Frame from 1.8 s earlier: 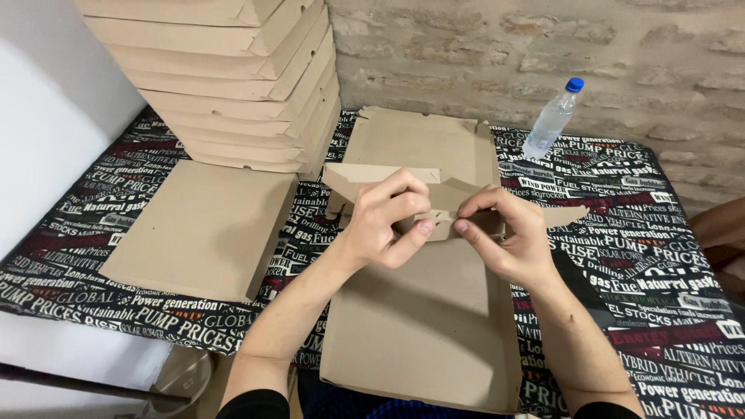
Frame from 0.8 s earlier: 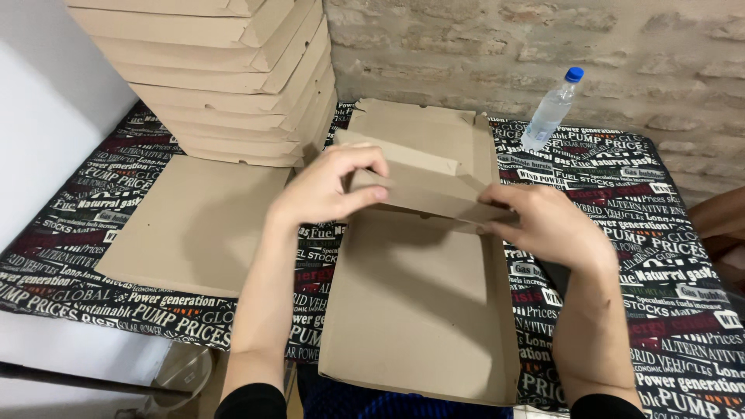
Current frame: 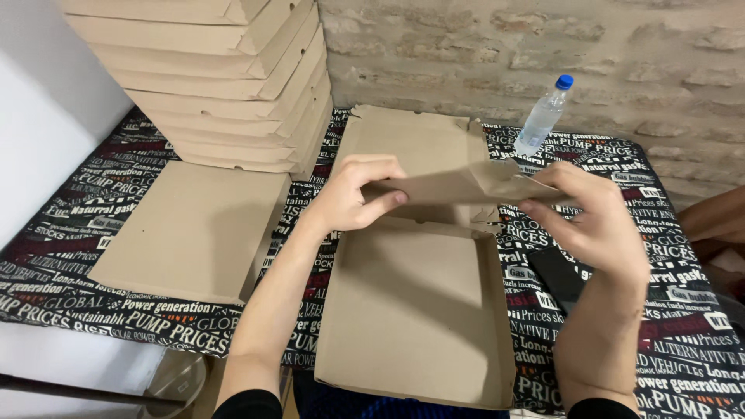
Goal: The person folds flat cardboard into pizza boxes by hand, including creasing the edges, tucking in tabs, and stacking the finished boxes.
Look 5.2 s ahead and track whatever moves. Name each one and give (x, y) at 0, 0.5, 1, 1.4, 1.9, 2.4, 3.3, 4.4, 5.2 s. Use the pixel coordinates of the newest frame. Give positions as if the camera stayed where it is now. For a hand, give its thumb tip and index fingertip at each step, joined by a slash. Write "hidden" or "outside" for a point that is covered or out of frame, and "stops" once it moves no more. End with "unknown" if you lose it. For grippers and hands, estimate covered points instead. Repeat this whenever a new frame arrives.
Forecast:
cardboard pizza box half (lid): (448, 192) (444, 202) (441, 202) (440, 204) (439, 202) (444, 198) (441, 170) (435, 193) (438, 199)
left hand: (408, 193)/(403, 192) (408, 191)/(399, 203) (410, 201)/(399, 212) (413, 197)/(403, 202) (414, 199)/(394, 198) (424, 200)/(418, 206) (338, 135)/(334, 146) (432, 199)/(427, 187) (437, 210)/(422, 186)
right hand: (523, 204)/(529, 191) (483, 204)/(482, 196) (470, 208)/(471, 205) (459, 215)/(461, 210) (458, 215)/(461, 210) (454, 217)/(457, 215) (532, 179)/(568, 151) (455, 203)/(450, 191) (453, 210)/(453, 187)

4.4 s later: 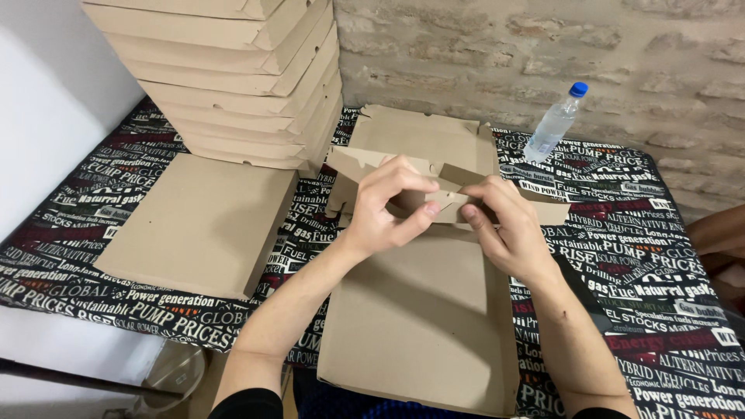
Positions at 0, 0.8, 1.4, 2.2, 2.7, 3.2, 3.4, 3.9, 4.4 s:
cardboard pizza box half (lid): (445, 196) (447, 202) (477, 168) (428, 293) (426, 313) (422, 320) (425, 316) (441, 297) (425, 243)
cardboard pizza box half (tray): (417, 319) (417, 319) (417, 319) hidden hidden hidden hidden (455, 197) (440, 176)
left hand: (443, 202)/(438, 190) (447, 213)/(433, 189) (302, 128)/(312, 111) (386, 183)/(355, 196) (393, 208)/(380, 218) (392, 223)/(375, 227) (395, 229)/(376, 230) (380, 240)/(383, 200) (357, 220)/(352, 172)
right hand: (464, 207)/(459, 195) (462, 214)/(463, 191) (620, 178)/(700, 129) (501, 211)/(510, 224) (490, 235)/(488, 234) (484, 239)/(476, 242) (486, 230)/(478, 233) (542, 210)/(533, 205) (561, 226)/(541, 200)

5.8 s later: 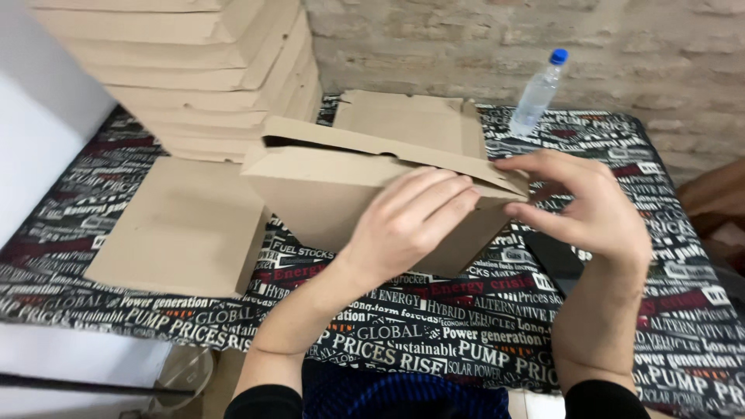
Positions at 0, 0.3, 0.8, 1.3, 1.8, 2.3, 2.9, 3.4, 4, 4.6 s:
cardboard pizza box half (lid): (361, 209) (393, 211) (425, 212) (444, 210) (477, 209) (479, 213) (476, 210) (476, 211) (523, 210) (454, 207)
cardboard pizza box half (tray): (393, 148) (406, 147) (436, 142) (458, 147) (496, 145) (497, 144) (496, 147) (498, 146) (543, 154) (475, 154)
left hand: (467, 198)/(469, 193) (298, 160)/(277, 130) (321, 176)/(314, 153) (332, 194)/(342, 149) (356, 194)/(392, 171) (366, 185)/(387, 170) (353, 174)/(383, 157) (367, 170)/(386, 149) (407, 181)/(419, 154) (368, 185)/(371, 140)
right hand: (506, 209)/(500, 166) (520, 199)/(512, 162) (535, 195)/(528, 154) (554, 195)/(545, 146) (593, 176)/(583, 132) (595, 176)/(584, 131) (577, 175)/(582, 136) (545, 185)/(569, 141) (433, 193)/(451, 175) (531, 186)/(564, 133)

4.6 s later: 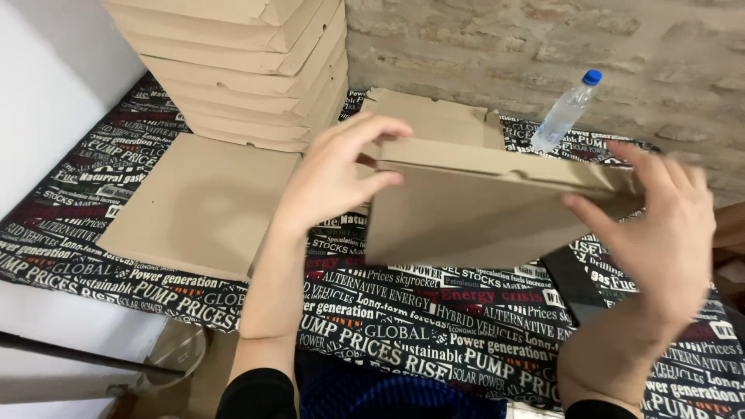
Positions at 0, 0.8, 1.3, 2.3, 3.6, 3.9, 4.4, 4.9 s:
cardboard pizza box half (lid): (483, 215) (362, 230) (237, 244) (184, 195) (202, 195) (190, 202) (204, 197) (195, 200)
cardboard pizza box half (tray): (510, 164) (363, 208) (238, 232) (182, 189) (201, 190) (188, 198) (203, 192) (195, 196)
cardboard pizza box blank: (433, 121) (433, 121) (433, 121) (433, 121) (394, 168) (400, 166) (394, 168) (384, 171)
left hand: (400, 184)/(410, 139) (371, 223)/(393, 224) (295, 288)/(310, 277) (245, 264)/(219, 237) (145, 200)/(91, 210) (125, 218)/(76, 220) (145, 203)/(94, 207) (393, 201)/(395, 181)
right hand: (560, 202)/(601, 153) (483, 242)/(481, 234) (347, 276)/(324, 265) (449, 218)/(442, 197) (457, 208)/(447, 197) (457, 208)/(447, 198) (458, 209)/(447, 198) (449, 209)/(442, 202)

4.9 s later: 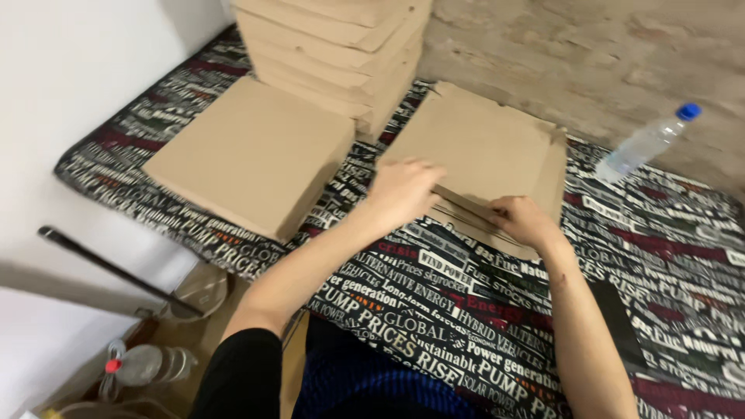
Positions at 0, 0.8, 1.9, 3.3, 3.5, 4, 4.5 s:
cardboard pizza box blank: (477, 157) (557, 188) (602, 198) (645, 214) (618, 206) (555, 199) (560, 191)
left hand: (438, 198)/(444, 178) (490, 173)/(503, 171) (534, 189)/(530, 173) (532, 225)/(527, 207) (517, 206)/(512, 195) (506, 224)/(500, 215) (499, 197)/(497, 193)
right hand: (491, 218)/(484, 210) (589, 210)/(588, 206) (514, 212)/(568, 199) (547, 214)/(540, 214) (540, 225)/(544, 209) (526, 232)/(533, 219) (599, 223)/(605, 216)

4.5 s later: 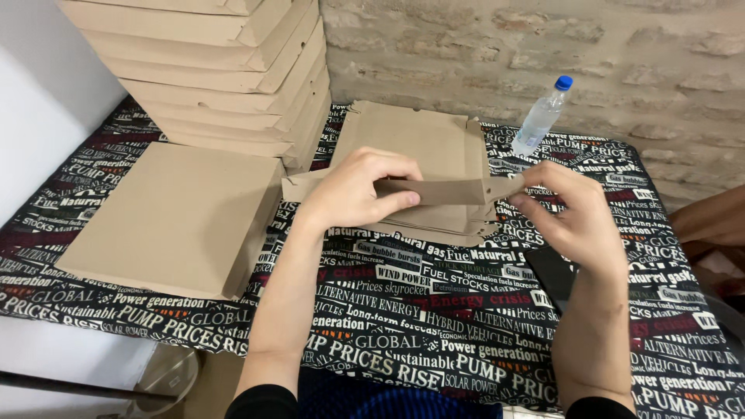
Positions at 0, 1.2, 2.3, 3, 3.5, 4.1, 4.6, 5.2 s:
cardboard pizza box blank: (419, 196) (446, 204) (431, 202) (419, 205) (429, 189) (442, 195) (457, 198) (412, 194)
left hand: (420, 198)/(418, 195) (449, 201)/(447, 190) (430, 219)/(430, 202) (423, 211)/(428, 210) (452, 180)/(437, 180) (450, 185)/(439, 173) (456, 204)/(455, 204) (376, 181)/(369, 172)
right hand: (513, 198)/(516, 191) (483, 202)/(488, 206) (467, 222)/(472, 200) (478, 230)/(479, 192) (486, 194)/(494, 175) (475, 198)/(480, 188) (471, 208)/(471, 201) (483, 241)/(478, 234)

